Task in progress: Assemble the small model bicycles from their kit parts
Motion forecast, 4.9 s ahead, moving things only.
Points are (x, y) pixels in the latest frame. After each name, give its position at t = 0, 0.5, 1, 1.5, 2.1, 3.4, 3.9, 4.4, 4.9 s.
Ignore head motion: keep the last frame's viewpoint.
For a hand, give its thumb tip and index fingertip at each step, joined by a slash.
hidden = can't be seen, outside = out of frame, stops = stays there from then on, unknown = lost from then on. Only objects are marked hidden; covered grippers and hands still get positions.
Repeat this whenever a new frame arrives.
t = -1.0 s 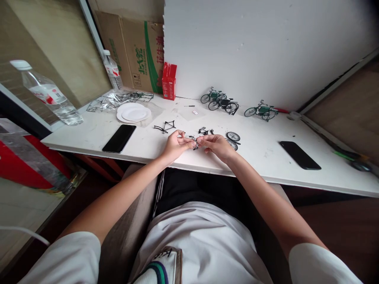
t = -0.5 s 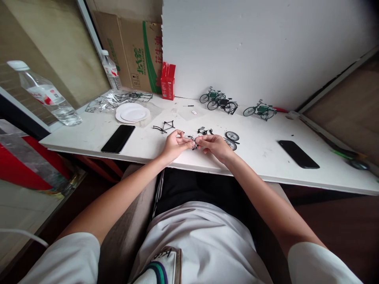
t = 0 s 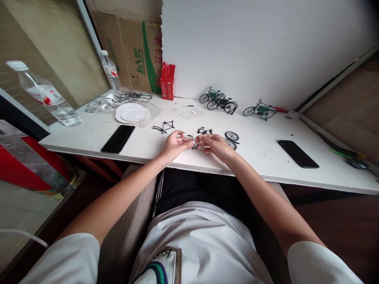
small silver model bicycle handlebar assembly: (194, 141) (190, 137) (189, 136) (188, 135) (188, 134) (197, 141) stops
small thin screwdriver: (235, 141) hidden hidden hidden (239, 138) (212, 129) (210, 131) (209, 133) (208, 134)
left hand: (196, 142)/(183, 137) (194, 139)/(182, 138) (192, 138)/(183, 136) (191, 138)/(187, 132) (190, 136)/(188, 133) (196, 143)/(197, 138) stops
right hand: (198, 136)/(196, 140) (218, 137)/(214, 138) (227, 146)/(225, 141) (236, 135)/(228, 133) (238, 139)/(234, 138) (218, 126)/(214, 127) (213, 131)/(210, 131) stops

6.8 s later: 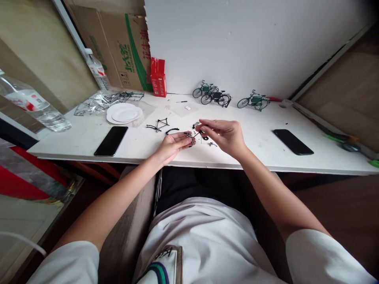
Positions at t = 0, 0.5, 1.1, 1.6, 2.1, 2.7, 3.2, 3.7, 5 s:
right hand: (203, 130)/(198, 122) (200, 131)/(201, 126) (199, 131)/(201, 129) (201, 130)/(200, 124) (201, 130)/(200, 126) (200, 130)/(203, 127) (200, 131)/(200, 127) (200, 130)/(204, 127) (201, 131)/(198, 123)

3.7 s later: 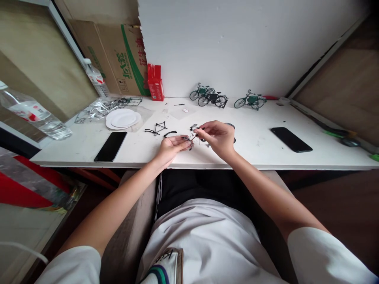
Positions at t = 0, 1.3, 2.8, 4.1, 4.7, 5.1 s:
small silver model bicycle handlebar assembly: (189, 141) (189, 140) (179, 135) stops
small thin screwdriver: (196, 134) (194, 133) (192, 134) (187, 138) stops
left hand: (191, 143)/(189, 136) (190, 142)/(188, 136) (184, 138)/(179, 130) (183, 137)/(178, 135) stops
right hand: (196, 132)/(200, 129) (197, 133)/(193, 125) (194, 137)/(192, 133) (190, 140)/(189, 143) (189, 133)/(188, 146) (190, 139)/(189, 140)

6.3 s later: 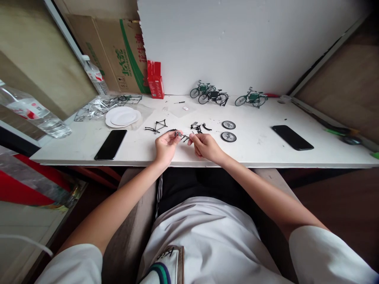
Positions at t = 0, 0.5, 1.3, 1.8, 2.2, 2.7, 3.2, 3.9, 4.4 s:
small thin screwdriver: (188, 137) (188, 137) (189, 138) (188, 138) (187, 137) (187, 137) (188, 138) (188, 139) (197, 133)
right hand: (189, 133)/(189, 145) (190, 140)/(191, 137) (189, 141)/(189, 143) (186, 137)/(191, 145) (186, 136)/(190, 143) (190, 141)/(189, 139) (188, 141)/(189, 146) (186, 137)/(187, 148) (196, 127)/(198, 141)

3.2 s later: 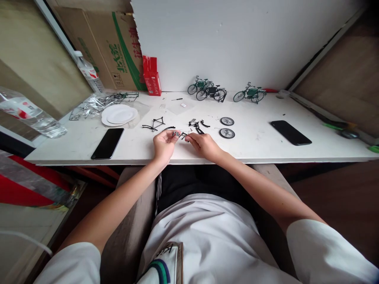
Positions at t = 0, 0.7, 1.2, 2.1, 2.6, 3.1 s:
small silver model bicycle handlebar assembly: (176, 134) (177, 134) (179, 130) (186, 133) stops
small thin screwdriver: (186, 136) (186, 136) (195, 130) (203, 121) (204, 123) (202, 124)
left hand: (180, 135)/(178, 133) (181, 134)/(177, 133) (182, 132)/(176, 125) (183, 131)/(182, 127) stops
right hand: (186, 138)/(187, 143) (184, 135)/(185, 145) (193, 124)/(197, 138) (188, 130)/(203, 132) (191, 130)/(203, 132) (192, 130)/(203, 133)

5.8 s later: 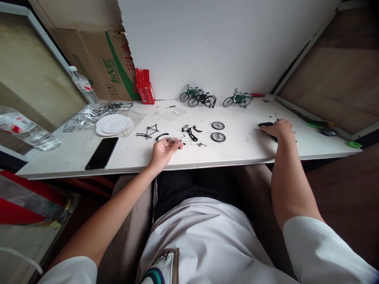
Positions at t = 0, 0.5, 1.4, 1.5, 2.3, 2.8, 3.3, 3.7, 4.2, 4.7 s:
small silver model bicycle handlebar assembly: (174, 141) (172, 141) (171, 142) (171, 141) (172, 141) (171, 141) (170, 141) (169, 141) (169, 140) (164, 137)
small thin screwdriver: (277, 117) (252, 102) (183, 137) (183, 137) (184, 137) (183, 138) (182, 140) (179, 141) (180, 141) (191, 130)
left hand: (181, 142)/(178, 141) (180, 141)/(178, 140) (180, 141)/(177, 141) (180, 141)/(177, 141) (179, 142)/(177, 142) (177, 140)/(178, 140) (175, 140)/(176, 138) (173, 141)/(175, 140) (173, 142)/(176, 140) (168, 136)/(171, 134)
right hand: (258, 128)/(280, 121) (251, 101)/(241, 106) (188, 133)/(183, 135) (188, 133)/(183, 135) (190, 134)/(183, 136) (190, 135)/(184, 137) (187, 139)/(180, 138) (185, 144)/(179, 141) (184, 144)/(178, 142) (191, 131)/(189, 130)

